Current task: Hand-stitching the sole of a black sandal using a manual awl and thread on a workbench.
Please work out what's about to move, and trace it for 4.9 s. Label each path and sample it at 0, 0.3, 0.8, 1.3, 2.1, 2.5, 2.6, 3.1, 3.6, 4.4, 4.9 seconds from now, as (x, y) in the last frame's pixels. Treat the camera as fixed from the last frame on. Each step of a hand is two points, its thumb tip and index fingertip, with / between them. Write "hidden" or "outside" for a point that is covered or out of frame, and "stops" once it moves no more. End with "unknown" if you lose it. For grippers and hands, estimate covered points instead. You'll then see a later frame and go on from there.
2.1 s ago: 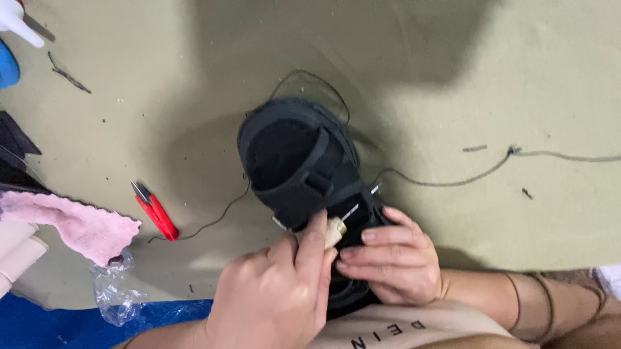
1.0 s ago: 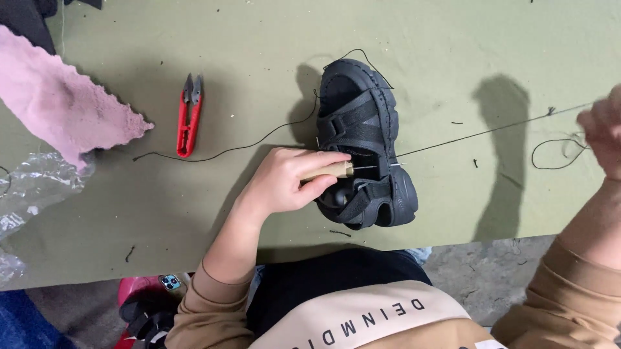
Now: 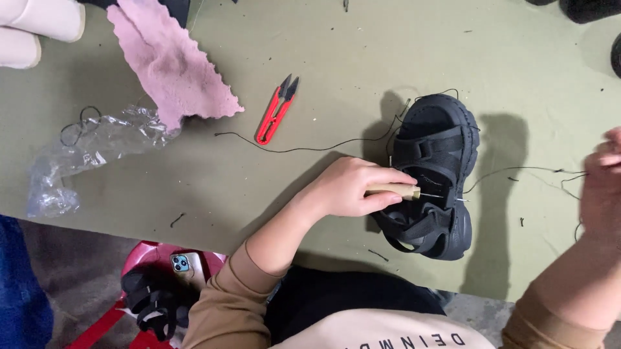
black sandal: (431, 176) (434, 173) (436, 174) (442, 176) (448, 168) (448, 168) (449, 168) (460, 161) (456, 157) stops
wooden-handled awl: (403, 191) (405, 188) (407, 189) (411, 189) (418, 184) (418, 184) (419, 184) (436, 181) (440, 183) (431, 190) (412, 202)
black thread: (529, 168) (492, 184) (489, 188) (483, 183) (486, 202) (481, 200) (477, 198) (505, 165) (569, 200) (568, 197) (570, 194)
left hand: (398, 195)/(412, 183) (398, 193)/(414, 180) (401, 193)/(415, 179) (408, 194)/(422, 178) (413, 188)/(428, 174) (412, 188)/(427, 175) (414, 189)/(426, 174) (433, 187)/(437, 168) (440, 189)/(438, 171) (430, 197)/(415, 207) (400, 191)/(408, 218)
right hand: (617, 149)/(608, 142) (530, 173)/(533, 159) (507, 188)/(516, 177) (482, 193)/(492, 186) (488, 202)/(500, 199) (485, 204)/(495, 202) (492, 202)/(496, 204) (534, 191)/(518, 170) (486, 198)/(512, 167) (500, 185)/(494, 166) (498, 183)/(491, 164)

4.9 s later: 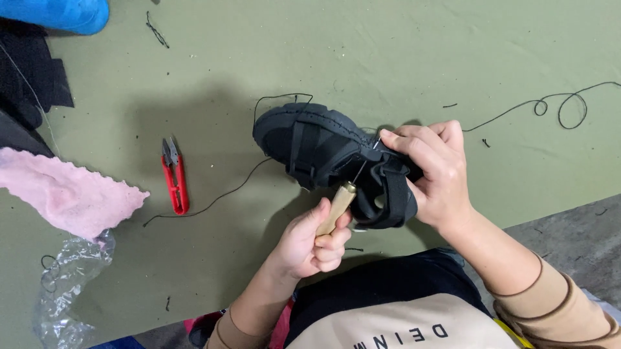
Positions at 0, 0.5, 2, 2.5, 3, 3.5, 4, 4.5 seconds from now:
black sandal: (335, 163) (335, 168) (330, 172) (350, 132) (354, 128) (369, 129) (352, 140) (347, 142)
wooden-handled awl: (340, 205) (337, 204) (336, 216) (332, 236) (318, 214) (314, 202) stops
black thread: (495, 118) (494, 119) (494, 117) (495, 117) (286, 139) (283, 131) (258, 149) (258, 148)
left hand: (324, 200)/(341, 224) (337, 221)/(329, 219) (340, 232)/(330, 219) (327, 243)/(338, 254) (317, 230)/(316, 239) (319, 218)/(311, 220) (320, 219)/(310, 221) (314, 217)/(308, 226)
right hand: (385, 170)/(382, 140) (389, 166)/(382, 142) (395, 165)/(379, 143) (384, 138)/(383, 121) (431, 174)/(408, 133) (418, 139)/(399, 109) (437, 144)/(400, 152) (430, 140)/(396, 152)

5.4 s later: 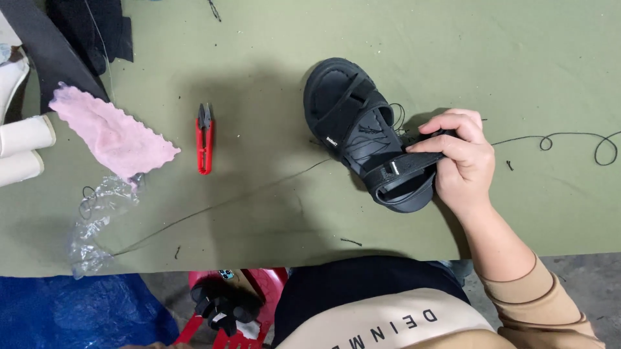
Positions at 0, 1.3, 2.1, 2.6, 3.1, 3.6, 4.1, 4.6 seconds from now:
black sandal: (367, 136) (368, 145) (333, 175) (325, 176) (329, 189) (336, 194) (340, 200) (342, 201)
wooden-handled awl: hidden (149, 161) (275, 91) stops
black thread: hidden (256, 176) (393, 181) (377, 189) (385, 212) (389, 215) (393, 221) (421, 219)
right hand: (447, 153)/(411, 151) (428, 168)/(416, 162) (414, 194)/(416, 172) (373, 201)/(379, 188) (396, 218)/(408, 225) (424, 221)/(429, 238) (449, 224)/(452, 237) (487, 217)/(491, 226)

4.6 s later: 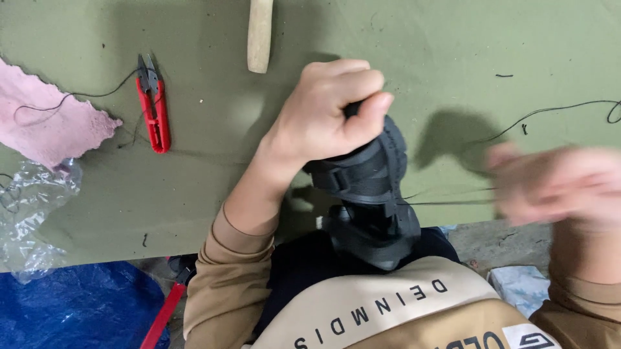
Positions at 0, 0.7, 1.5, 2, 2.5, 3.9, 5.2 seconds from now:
black thread: (451, 203) (483, 183) (424, 176) (452, 152) (484, 125) (424, 192) (494, 183)
right hand: (539, 204)/(539, 212) (563, 168)/(565, 123) (424, 193)/(429, 182) unknown

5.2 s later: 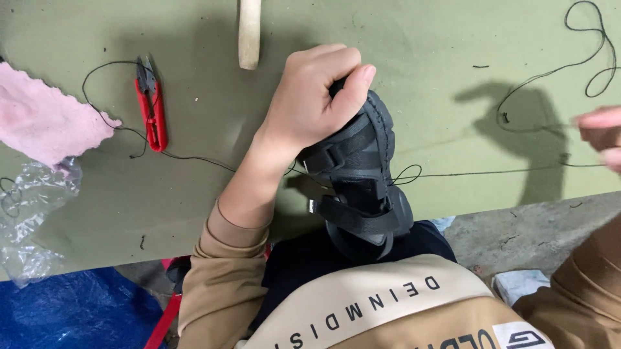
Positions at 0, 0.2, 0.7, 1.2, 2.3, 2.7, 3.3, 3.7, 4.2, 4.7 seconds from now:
black sandal: (357, 174) (363, 170) (371, 164) (404, 101) (410, 30) (402, 38) (360, 57) (336, 94) (356, 88) (353, 90)
black thread: (485, 173) (449, 121) (449, 121) (449, 121) (307, 112) (301, 108) (502, 125) (520, 123) (458, 95) (450, 95)
left hand: (365, 65)/(328, 90) (371, 59)/(331, 90) (409, 49)/(348, 81) (302, 87)/(313, 27) (194, 98)/(210, 136) (195, 92)/(206, 127) (313, 115)/(319, 101) (288, 124)/(282, 145) (294, 115)/(309, 136) (285, 115)/(312, 123)
right hand: (591, 129)/(577, 112) (535, 156)/(538, 95) (403, 211)/(386, 142) (540, 11)/(475, 112) (424, 98)/(499, 8) (420, 105)/(495, 17) (377, 137)/(401, 78) (419, 146)/(411, 155) (496, 83)/(465, 129) (488, 83)/(460, 128)

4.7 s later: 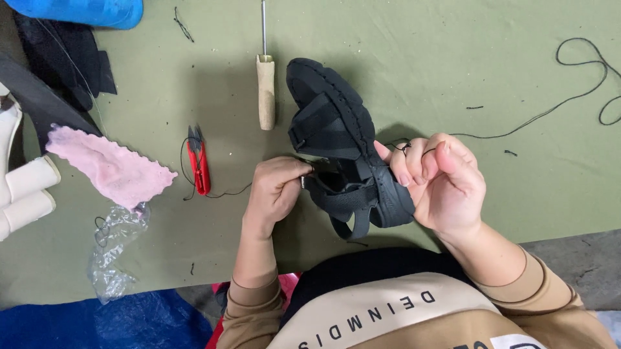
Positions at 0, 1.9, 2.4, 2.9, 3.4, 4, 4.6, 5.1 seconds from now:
black sandal: (344, 147) (398, 123) (398, 123) (398, 123) (405, 127) (387, 134) (355, 160) (354, 155)
wooden-handled awl: (265, 76) (265, 76) (265, 76) (265, 76) (265, 76) (260, 138) (274, 212) (259, 217)
black thread: (427, 148) (515, 128) stops
right hand: (446, 144)/(431, 180) (498, 163)/(498, 142) (502, 170)/(471, 151) (466, 169)/(480, 150) (403, 196)/(442, 154) (391, 212)/(428, 163) (398, 224)/(415, 157) (406, 226)/(420, 152)

